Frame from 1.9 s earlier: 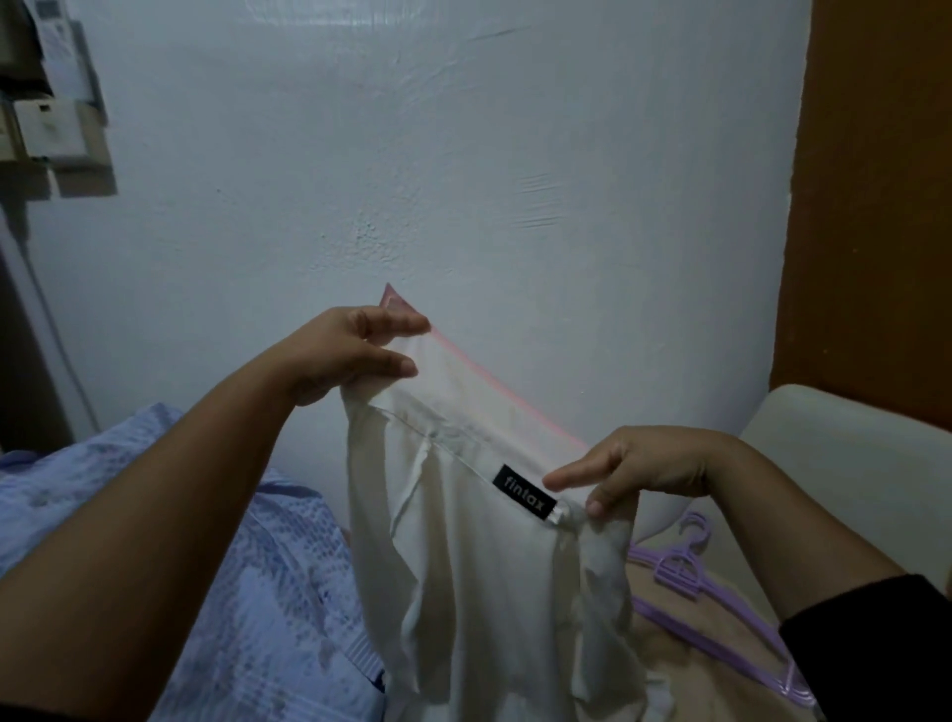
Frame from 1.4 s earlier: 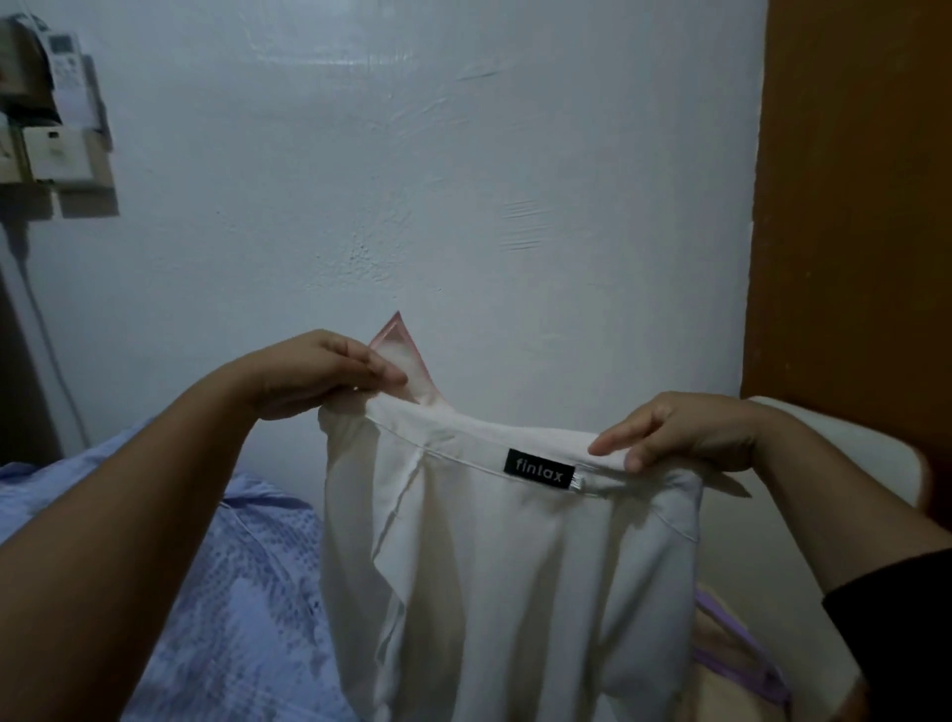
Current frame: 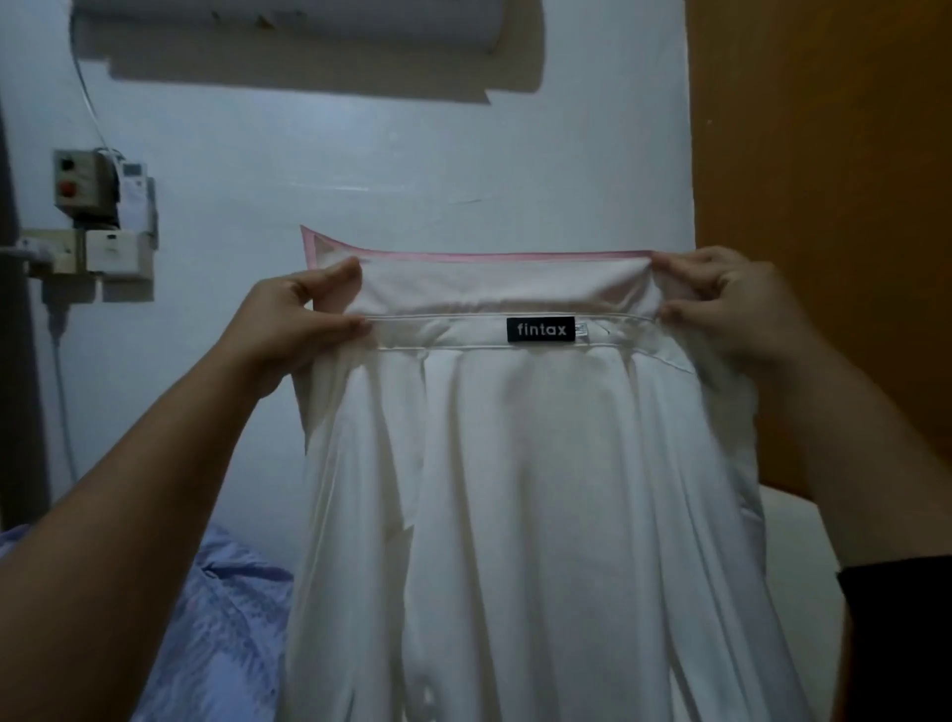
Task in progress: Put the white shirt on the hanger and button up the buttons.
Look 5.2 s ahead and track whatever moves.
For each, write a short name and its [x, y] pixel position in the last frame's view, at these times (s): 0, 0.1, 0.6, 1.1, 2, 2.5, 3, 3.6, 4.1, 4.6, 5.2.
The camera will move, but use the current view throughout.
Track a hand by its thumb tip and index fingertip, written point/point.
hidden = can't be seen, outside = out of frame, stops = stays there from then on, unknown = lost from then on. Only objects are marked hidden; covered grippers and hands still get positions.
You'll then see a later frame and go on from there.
white shirt with pink-trimmed collar: [528, 506] [515, 512] [480, 714] outside outside outside outside outside outside outside outside
purple plastic hanger: [635, 678] [635, 678] [635, 678] [635, 678] [637, 677] [625, 651] [553, 707] outside outside outside [471, 711]
left hand: [372, 324]/[352, 263] [375, 354]/[359, 299] [401, 629]/[395, 587] [450, 667]/[444, 644] outside outside outside/[397, 695] [433, 686]/[434, 653] outside outside/[463, 692] outside/[430, 665]
right hand: [660, 308]/[657, 249] [630, 341]/[626, 291] [558, 624]/[549, 582] [569, 682]/[573, 648] outside/[696, 694] outside/[686, 679] outside/[613, 685] outside/[580, 690] outside/[534, 714] outside [596, 711]/[591, 692]

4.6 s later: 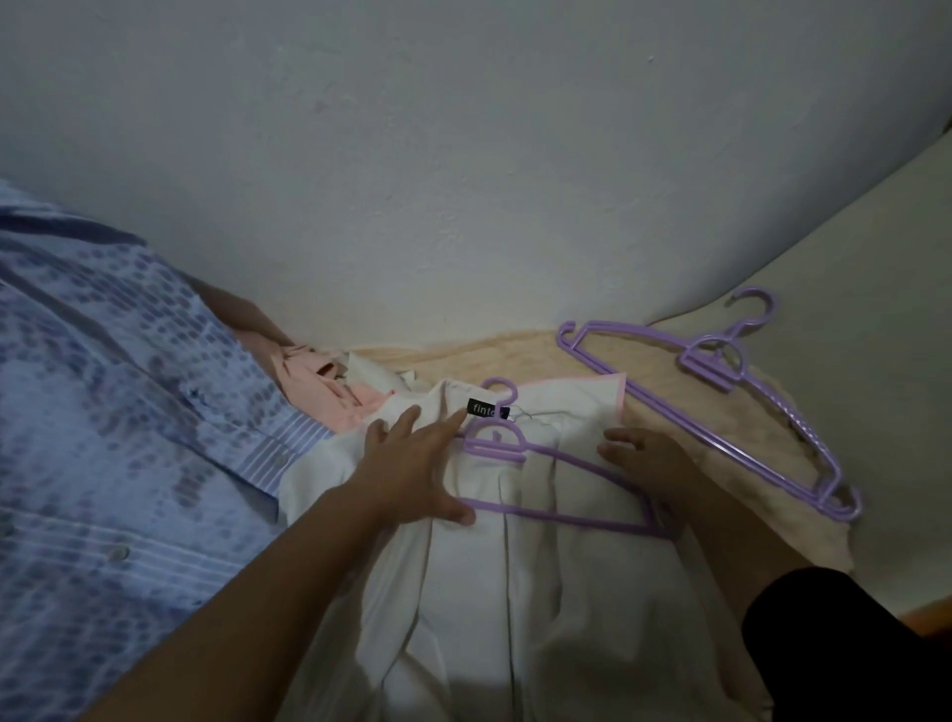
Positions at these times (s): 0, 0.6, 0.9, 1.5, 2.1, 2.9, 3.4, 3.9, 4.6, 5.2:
white shirt with pink-trimmed collar: [506, 573] [516, 565] [519, 556] [498, 630] [482, 605] [486, 586] [496, 590] [493, 586] [489, 587] [488, 592]
purple plastic hanger: [498, 469] [471, 452] [469, 434] [490, 444] stops
left hand: [476, 511]/[461, 402] [443, 499]/[412, 368] [449, 481]/[395, 360] [490, 553]/[422, 497] [424, 449]/[393, 475] [469, 467]/[417, 451] [494, 475]/[438, 446] [488, 482]/[444, 452] [461, 481]/[455, 458] [475, 484]/[450, 456]
right hand: [597, 450]/[605, 437] [649, 436]/[643, 409] [622, 389]/[614, 359] [507, 578]/[509, 534] [563, 483]/[558, 491] [523, 454]/[510, 455] [516, 461]/[510, 462] [507, 474]/[501, 472] [500, 490]/[499, 472] [520, 471]/[516, 454]

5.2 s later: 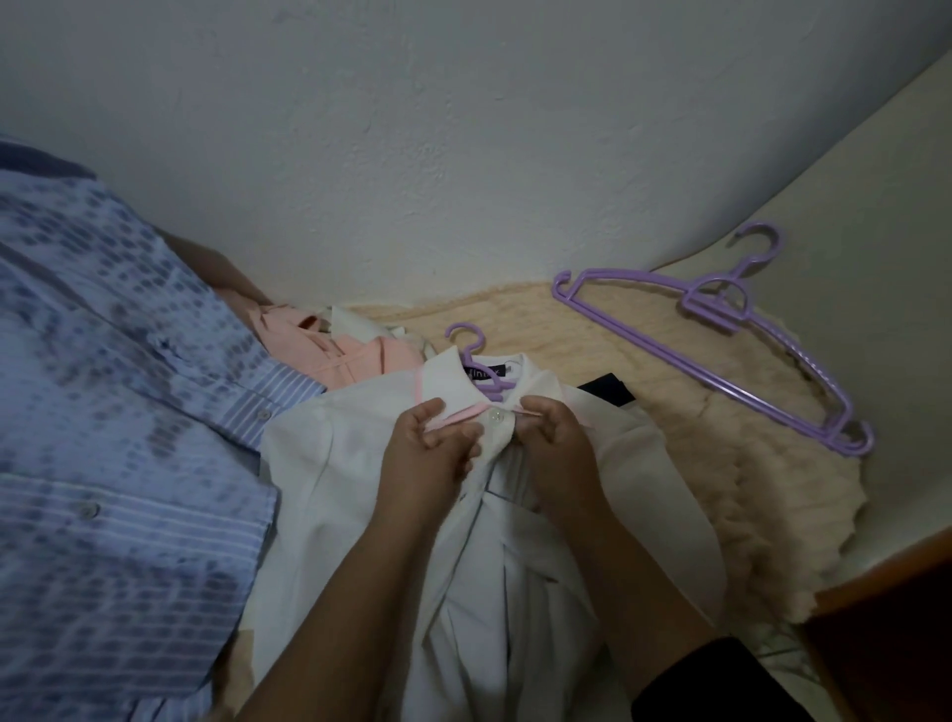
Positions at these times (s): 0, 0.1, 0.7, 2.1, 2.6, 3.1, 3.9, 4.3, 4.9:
white shirt with pink-trimmed collar: [491, 536] [492, 540] [488, 582] [490, 587] [491, 591] [493, 587] [490, 562] [486, 511] [503, 527]
left hand: [473, 431]/[446, 405] [466, 450]/[443, 421] [471, 535]/[436, 496] [471, 534]/[440, 496] [484, 541]/[449, 498] [480, 533]/[459, 494] [483, 493]/[460, 471] [453, 427]/[451, 421] [496, 508]/[468, 473]
right hand: [520, 417]/[516, 400] [519, 443]/[521, 421] [497, 541]/[494, 523] [499, 543]/[493, 553] [505, 535]/[480, 517] [503, 524]/[488, 510] [496, 494]/[504, 485] [506, 417]/[509, 402] [537, 490]/[540, 471]

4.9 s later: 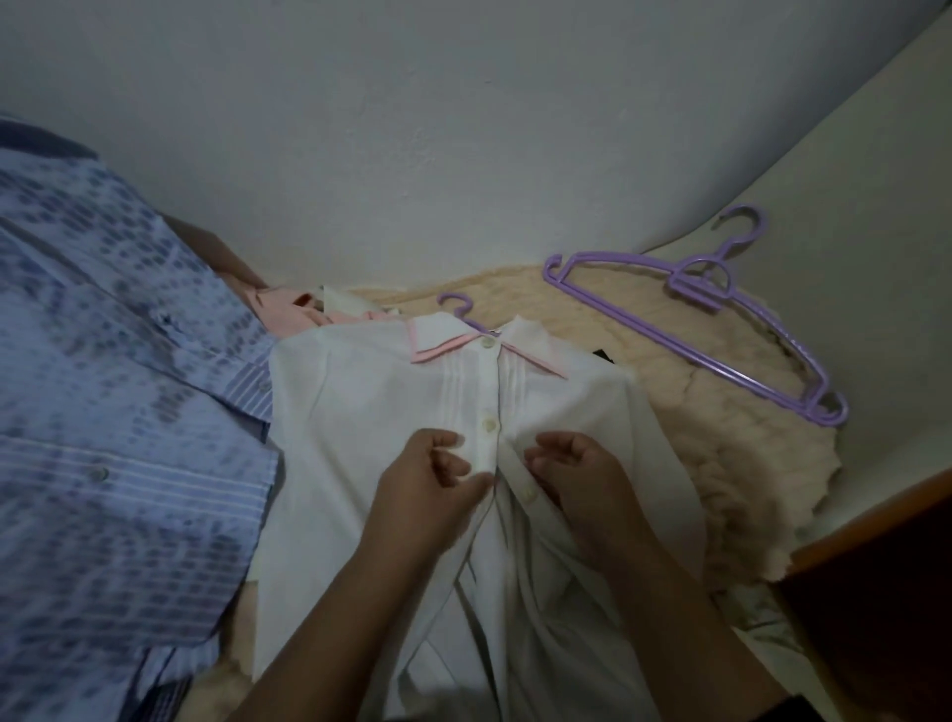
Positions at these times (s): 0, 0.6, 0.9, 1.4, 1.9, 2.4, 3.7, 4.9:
white shirt with pink-trimmed collar: [495, 491] [486, 532] [491, 533] [495, 534] [491, 526] [481, 529] [479, 473] [501, 535]
left hand: [488, 473]/[461, 441] [469, 530]/[437, 500] [482, 530]/[449, 498] [483, 534]/[451, 486] [490, 536]/[460, 487] [428, 509]/[403, 481] [418, 418]/[420, 386] [498, 569]/[468, 495]
right hand: [527, 458]/[531, 439] [497, 520]/[516, 504] [503, 515]/[517, 506] [515, 519]/[505, 514] [504, 517]/[489, 495] [498, 496]/[514, 479] [537, 426]/[540, 406] [546, 539]/[539, 497]

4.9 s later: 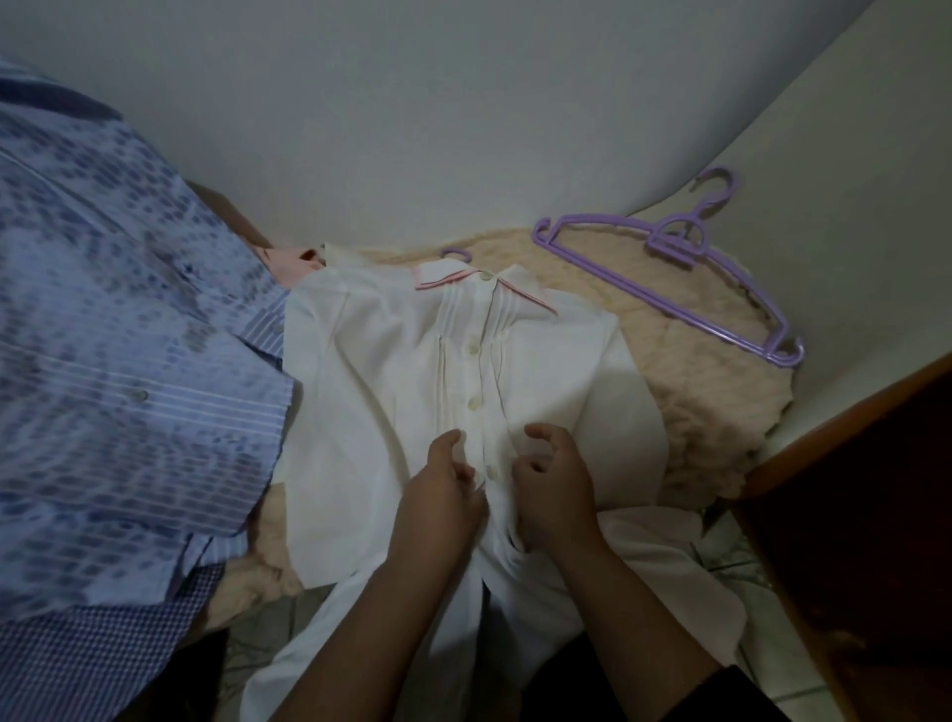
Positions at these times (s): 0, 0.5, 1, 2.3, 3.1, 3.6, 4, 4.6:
white shirt with pink-trimmed collar: [488, 454] [471, 461] [472, 461] [467, 454] [470, 456] [471, 457] [475, 451] [471, 430]
left hand: [485, 483]/[459, 422] [446, 487]/[424, 456] [454, 487]/[432, 452] [485, 493]/[449, 443] [493, 497]/[460, 441] [472, 478]/[457, 455] [474, 445]/[456, 428] [475, 369]/[444, 355]
right hand: [527, 456]/[521, 422] [485, 468]/[486, 459] [488, 467]/[482, 456] [482, 468]/[470, 457] [492, 459]/[484, 445] [485, 461]/[492, 460] [478, 435]/[472, 445] [513, 296]/[503, 312]

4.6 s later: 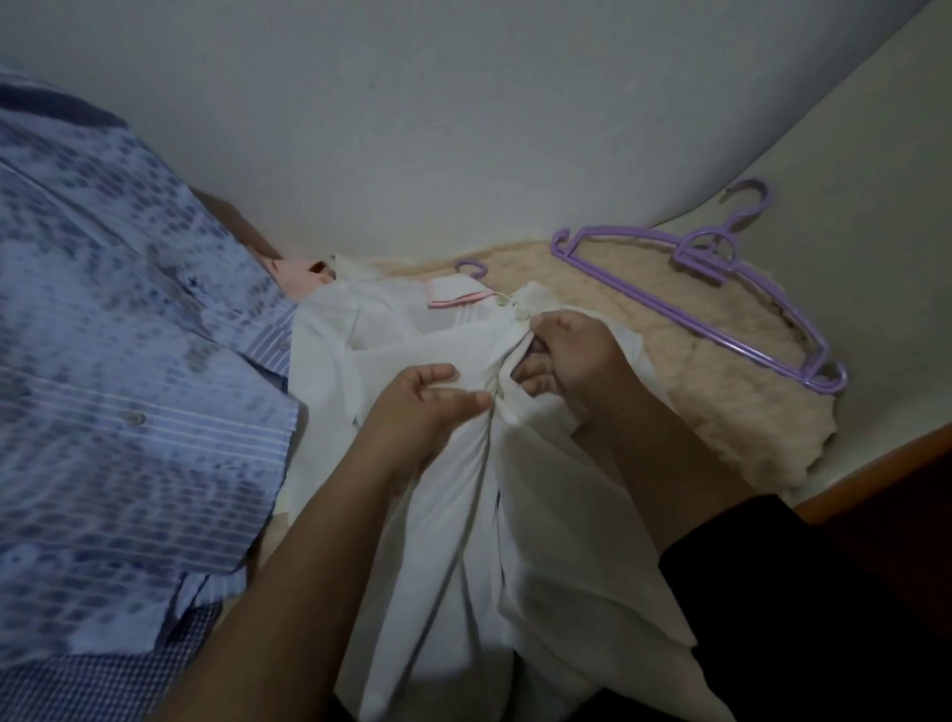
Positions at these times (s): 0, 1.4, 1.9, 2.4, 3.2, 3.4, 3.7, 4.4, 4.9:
white shirt with pink-trimmed collar: [488, 462] [521, 506] [515, 506] [512, 507] [512, 492] [514, 490] [513, 514] [501, 491] [518, 495]
left hand: [493, 396]/[459, 378] [516, 469]/[485, 432] [516, 478]/[483, 436] [510, 474]/[473, 435] [519, 506]/[481, 439] [520, 507]/[486, 442] [513, 483]/[486, 437] [498, 461]/[469, 418] [514, 468]/[473, 424]
right hand: [534, 316]/[524, 334] [535, 461]/[544, 442] [533, 471]/[522, 449] [527, 462]/[525, 441] [518, 471]/[531, 456] [519, 465]/[536, 460] [523, 463]/[537, 466] [521, 425]/[520, 349] [530, 442]/[545, 387]

